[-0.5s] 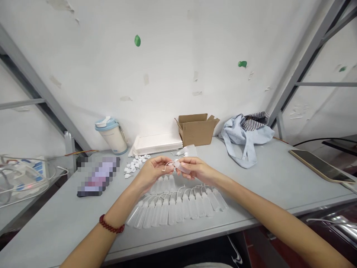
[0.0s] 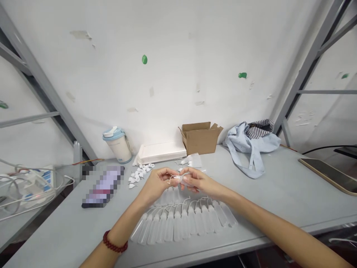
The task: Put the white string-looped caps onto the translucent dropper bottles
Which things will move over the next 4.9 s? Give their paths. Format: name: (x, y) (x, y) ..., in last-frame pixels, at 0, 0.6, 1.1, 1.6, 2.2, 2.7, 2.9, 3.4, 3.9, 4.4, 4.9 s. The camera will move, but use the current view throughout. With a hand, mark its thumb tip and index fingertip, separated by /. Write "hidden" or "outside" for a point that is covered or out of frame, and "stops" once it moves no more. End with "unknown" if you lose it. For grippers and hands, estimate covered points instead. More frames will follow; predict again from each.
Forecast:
left hand: (182, 180)/(179, 177) (183, 187)/(182, 181) (185, 184)/(184, 184) (184, 180)/(184, 181) (185, 185)/(186, 185) (185, 181)/(181, 195) (184, 183)/(187, 184) (184, 181)/(182, 190) (182, 179)/(181, 183) (181, 178)/(180, 188) (183, 182)/(179, 192)

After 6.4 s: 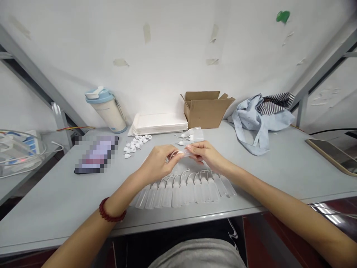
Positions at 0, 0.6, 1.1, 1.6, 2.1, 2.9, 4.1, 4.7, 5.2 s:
translucent dropper bottle: (188, 152) (192, 132) (193, 134) (196, 131) stops
white pointed cap: (180, 154) (184, 129) (184, 136) (185, 135) (185, 135) (185, 135) hidden hidden hidden
translucent dropper bottle: (228, 186) (228, 186) (228, 186) (228, 186) (237, 182) (209, 140) (192, 157) (191, 159) (193, 160)
white pointed cap: hidden (141, 140) (142, 141) (160, 146) (163, 148) (172, 148) (183, 156) stops
left hand: (183, 154)/(178, 162) (142, 142)/(140, 143) (144, 142)/(141, 142) (163, 146)/(158, 147) (165, 148)/(161, 150) (176, 149)/(172, 150) (184, 159)/(185, 158) (186, 159)/(184, 167) (185, 155)/(182, 166)
right hand: (185, 146)/(197, 157) (192, 134)/(189, 131) (198, 131)/(194, 131) (225, 182)/(243, 181) (229, 179)/(244, 177) (216, 149)/(213, 149) (188, 157)/(183, 150) stops

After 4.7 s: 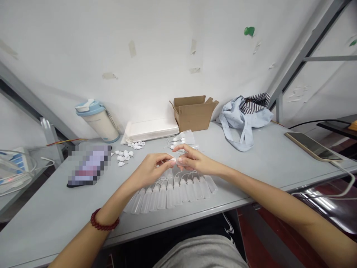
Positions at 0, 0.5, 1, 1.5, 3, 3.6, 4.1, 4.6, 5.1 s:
translucent dropper bottle: (183, 161) (184, 162) (178, 156) (179, 155) (181, 158) (185, 137) stops
white pointed cap: (174, 161) (174, 159) (170, 156) (172, 156) (173, 160) (175, 137) (176, 140) (175, 143) hidden
white pointed cap: hidden hidden hidden hidden hidden hidden (132, 153) (135, 152) (147, 152)
left hand: (176, 161)/(175, 169) (175, 158)/(174, 168) (173, 154)/(170, 164) (175, 159)/(173, 162) (177, 161)/(166, 173) (128, 154)/(132, 149) (130, 154)/(134, 152) (135, 154)/(136, 154) (149, 153)/(147, 153)
right hand: (178, 160)/(174, 154) (178, 158)/(174, 152) (177, 160)/(176, 154) (179, 150)/(186, 160) (177, 155)/(183, 163) (185, 140)/(184, 137) (185, 143)/(179, 142) (208, 172)/(224, 178) (212, 179)/(226, 180)

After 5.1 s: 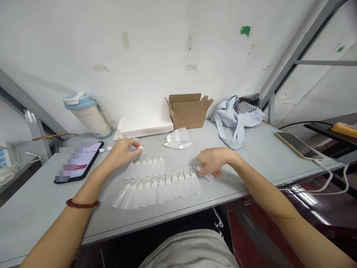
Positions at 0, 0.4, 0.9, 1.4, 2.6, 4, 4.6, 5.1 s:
translucent dropper bottle: (206, 175) (192, 156) (173, 160) (170, 155) (170, 154) (171, 151) (174, 155) (176, 142)
white pointed cap: (140, 148) (152, 145) (164, 150) (162, 154) (163, 154) (165, 152) (168, 157) (169, 140)
left hand: (142, 149)/(140, 150) (154, 147)/(153, 148) (167, 150)/(166, 152) (166, 154)/(164, 156) (165, 150)/(159, 165) (169, 152)/(167, 162) (169, 155)/(167, 164) (159, 143)/(155, 136)
right hand: (203, 175)/(217, 176) (188, 154)/(196, 162) (171, 161)/(172, 168) (171, 155)/(170, 159) (172, 151)/(173, 160) (171, 147)/(179, 158) (172, 146)/(182, 157) (179, 140)/(176, 141)

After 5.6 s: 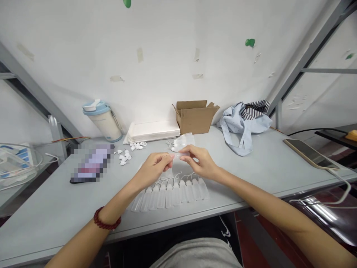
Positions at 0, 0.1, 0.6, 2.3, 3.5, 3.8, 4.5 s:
translucent dropper bottle: (180, 157) (180, 159) (181, 158) (181, 143) stops
white pointed cap: (173, 158) (174, 159) (174, 160) (174, 147) hidden hidden hidden
translucent dropper bottle: (204, 189) (204, 189) (204, 189) (204, 189) (182, 161) (179, 159) (181, 161)
left hand: (175, 154)/(170, 169) (176, 157)/(168, 172) (177, 163)/(175, 168) (121, 153)/(117, 153) (176, 158)/(175, 157) (173, 158)/(173, 159) (176, 162)/(176, 162)
right hand: (181, 157)/(181, 155) (181, 157)/(182, 160) (180, 153)/(184, 159) (195, 165)/(198, 167) (181, 162)/(182, 167) (178, 159)/(178, 166) (178, 154)/(182, 160)

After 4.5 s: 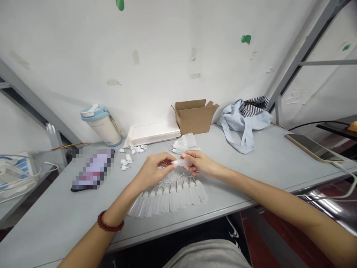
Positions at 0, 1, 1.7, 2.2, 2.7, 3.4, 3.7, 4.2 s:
translucent dropper bottle: (184, 162) (183, 162) (185, 163) (181, 156) (179, 157) (182, 161) (187, 146) (186, 142)
white pointed cap: (175, 163) (175, 163) (178, 165) (174, 160) (173, 161) (176, 164) (177, 146) (177, 144)
left hand: (178, 163)/(178, 163) (179, 164)/(174, 173) (183, 168)/(179, 173) (176, 155)/(176, 168) (180, 160)/(177, 170) (179, 166)/(172, 176) (162, 154)/(165, 155) (121, 152)/(128, 149)
right hand: (180, 155)/(184, 161) (182, 155)/(182, 161) (182, 154)/(184, 159) (182, 156)/(181, 154) (184, 152)/(181, 156) (182, 154)/(193, 163) (190, 143)/(187, 145) (192, 141)/(187, 137)

